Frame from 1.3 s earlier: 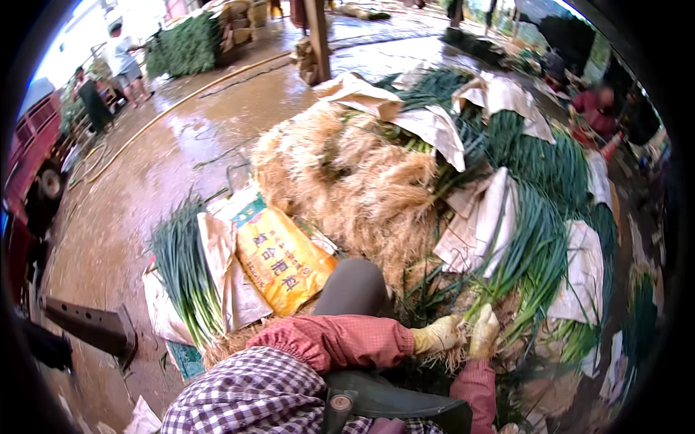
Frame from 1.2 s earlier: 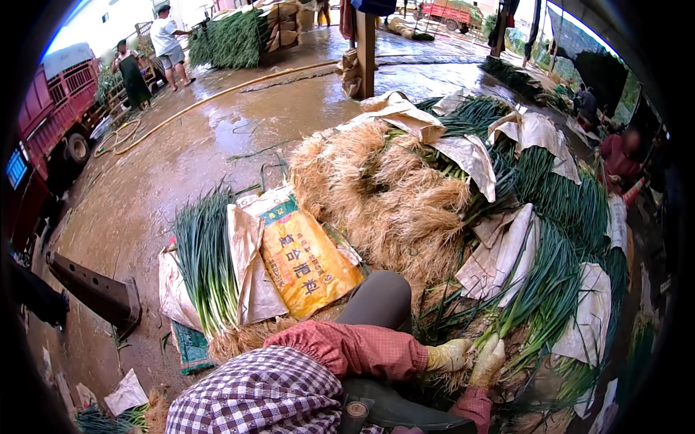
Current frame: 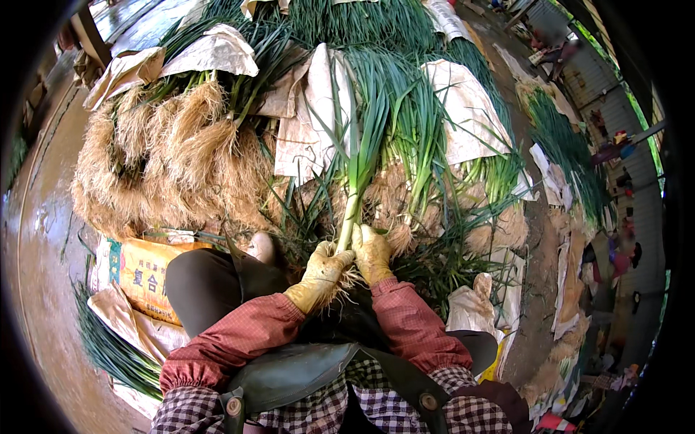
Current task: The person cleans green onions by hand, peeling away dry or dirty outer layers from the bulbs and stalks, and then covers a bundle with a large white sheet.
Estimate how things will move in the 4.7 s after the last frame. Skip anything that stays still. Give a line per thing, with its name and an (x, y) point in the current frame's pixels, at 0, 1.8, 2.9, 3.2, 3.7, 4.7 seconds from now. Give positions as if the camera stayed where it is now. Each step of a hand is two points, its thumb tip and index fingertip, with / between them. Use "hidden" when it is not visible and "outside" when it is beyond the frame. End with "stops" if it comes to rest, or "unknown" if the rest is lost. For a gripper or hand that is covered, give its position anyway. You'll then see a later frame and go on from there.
bunch of green onions: (359, 174) (346, 168) (345, 179) (375, 191) (365, 174) (351, 175)
peeled onion leaf with pale base: hidden (393, 219) (438, 239) stops
left hand: (351, 248)/(349, 251) (339, 236)/(331, 232) (320, 223)/(338, 236) (364, 282)/(370, 284) (354, 252)/(356, 253) (353, 252)/(353, 260)
right hand: (354, 226)/(357, 232) (410, 242)/(395, 246) (327, 246)/(332, 243) (395, 205)/(373, 198) (388, 213)/(397, 214) (398, 229)/(405, 229)

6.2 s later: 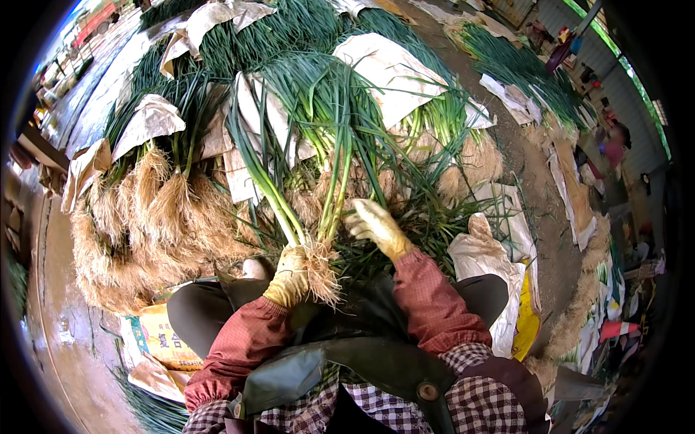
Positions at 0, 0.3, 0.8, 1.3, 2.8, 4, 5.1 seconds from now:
bunch of green onions: (304, 201) (301, 203) (307, 194) (310, 196) (281, 190) (309, 186) (278, 191)
left hand: (304, 243)/(318, 241) (303, 250)/(312, 248) (321, 255)/(315, 240) (322, 251)/(320, 247) (315, 255)/(318, 251) (337, 277)/(342, 270) (308, 247)/(313, 248)
right hand: (365, 205)/(364, 200) (328, 234)/(323, 236) (320, 248)/(323, 242) (335, 201)/(320, 207) (318, 199)/(323, 199) (355, 215)/(344, 220) (331, 245)/(325, 247)

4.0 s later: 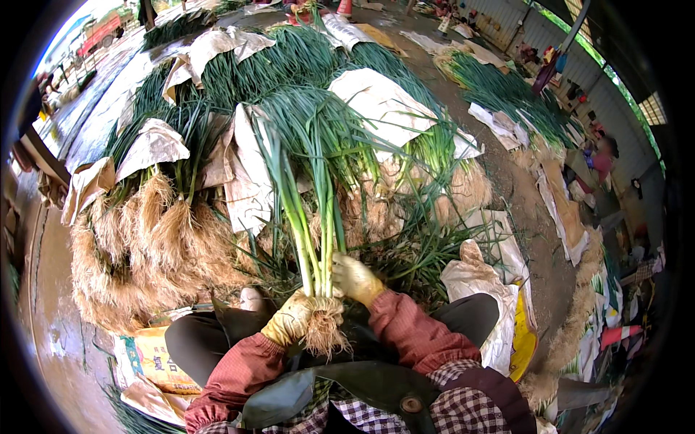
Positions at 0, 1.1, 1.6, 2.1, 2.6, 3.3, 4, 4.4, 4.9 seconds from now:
bunch of green onions: (309, 217) (279, 221) (285, 220) (294, 226) (314, 219) (299, 225) (307, 224) (303, 218) (297, 222)
peeled onion leaf with pale base: hidden hidden (407, 193) (398, 205) stops
left hand: (336, 302)/(341, 296) (307, 276)/(312, 276) (310, 275)/(314, 276) (321, 284)/(327, 284) (338, 282)/(345, 268) (326, 287)/(328, 288) (323, 281)/(328, 283) (316, 276)/(320, 270) (315, 287)/(312, 275)
right hand: (352, 245)/(342, 249) (330, 273)/(324, 275) (456, 197)/(464, 196) (322, 259)/(322, 260) (372, 252)/(364, 256) (330, 252)/(328, 260) (327, 246)/(326, 246) (421, 228)/(420, 226) (320, 228)/(320, 232)

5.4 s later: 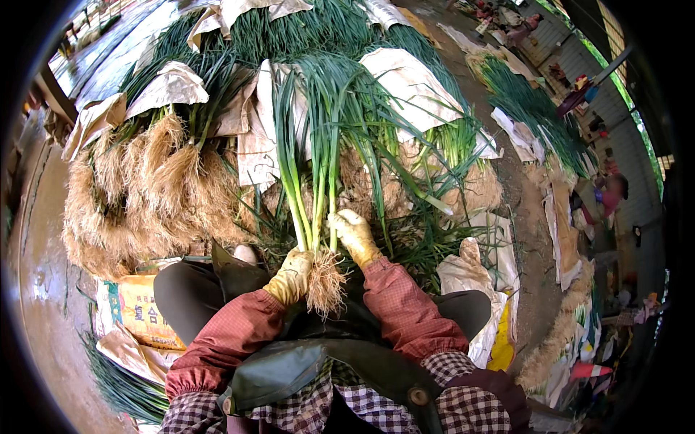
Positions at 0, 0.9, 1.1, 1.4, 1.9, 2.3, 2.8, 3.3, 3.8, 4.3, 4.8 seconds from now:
bunch of green onions: (311, 190) (305, 183) (301, 179) (317, 187) (308, 164) (285, 174) (283, 188) (275, 193) (285, 186) (283, 190) (324, 180)
peeled onion leaf with pale base: (413, 184) (413, 184) (413, 184) (413, 184) (443, 169) hidden hidden hidden hidden hidden hidden
left hand: (322, 252)/(327, 253) (316, 250)/(325, 249) (306, 249)/(317, 253) (330, 277)/(343, 274) (322, 266)/(336, 249) (307, 244)/(309, 239) (311, 251)/(313, 245) (304, 245)/(308, 239) (310, 243)/(311, 237) (308, 246)/(314, 242) (319, 262)/(325, 251)
right hand: (331, 215)/(328, 218) (337, 209)/(331, 199) (338, 249)/(342, 256) (344, 183)/(330, 187) (465, 155)/(474, 151) (345, 156)/(347, 155) (327, 218)/(324, 218) (321, 220)/(330, 221) (307, 216)/(315, 217) (461, 165)/(453, 164) (323, 182)/(323, 182)

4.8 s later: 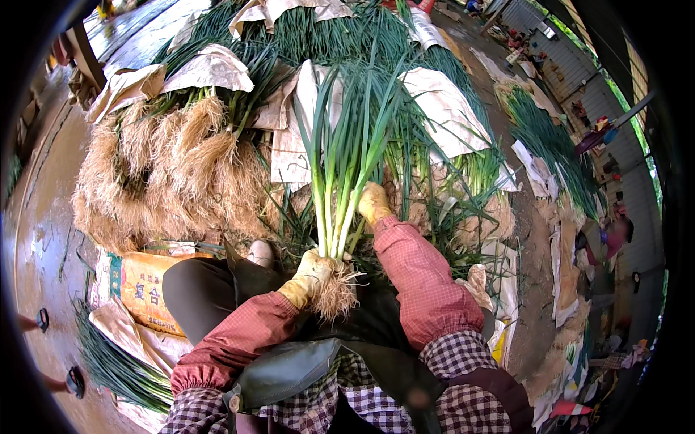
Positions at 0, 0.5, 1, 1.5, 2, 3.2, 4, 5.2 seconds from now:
bunch of green onions: (339, 190) (301, 198) (302, 175) (295, 173) (305, 194) (280, 187) (290, 198) (319, 197)
left hand: (328, 268)/(334, 257) (321, 250)/(327, 247) (327, 247)/(335, 245) (331, 236)/(337, 231) (325, 255)/(329, 253) (306, 242)/(310, 241) (316, 266)/(320, 265) (336, 264)/(345, 245)
right hand: (334, 191)/(334, 192) (460, 195)/(453, 190) (350, 220)/(348, 224) (341, 237)/(335, 238) (335, 211)/(331, 202) (349, 286)/(351, 286) (326, 231)/(318, 235) (360, 179)/(358, 175)

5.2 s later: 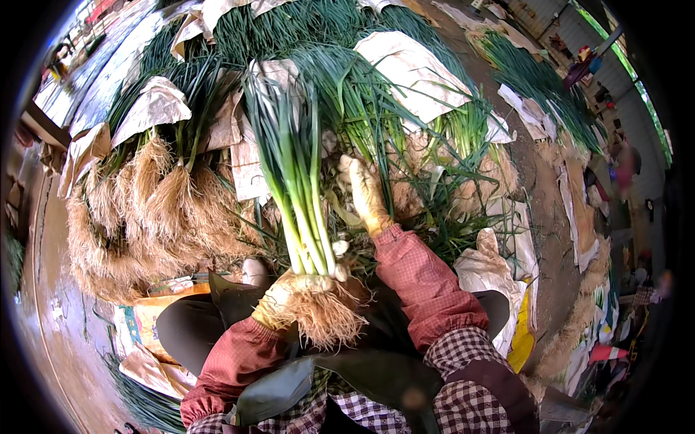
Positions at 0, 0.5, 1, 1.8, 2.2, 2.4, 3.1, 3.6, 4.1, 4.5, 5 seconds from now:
bunch of green onions: (301, 206) (275, 202) (280, 200) (282, 207) (283, 201) (279, 204) (284, 205) (290, 200) (283, 202) (280, 204) (286, 199)
left hand: (330, 282)/(341, 254) (318, 265)/(322, 256) (315, 259)/(318, 251) (327, 266)/(332, 254) (330, 263)/(336, 255) (322, 268)/(331, 259) (319, 269)/(330, 258) (318, 262)/(326, 257) (309, 258)/(320, 257) (308, 260)/(315, 260) (295, 253)/(306, 245)
right hand: (353, 170)/(352, 163) (359, 200)/(363, 183) (319, 237)/(323, 239) (336, 211)/(330, 216) (320, 222)/(318, 216) (323, 211)/(316, 217) (335, 271)/(335, 273) (344, 194)/(352, 188) (323, 218)/(322, 220) (318, 241)/(320, 241) (345, 194)/(340, 193)

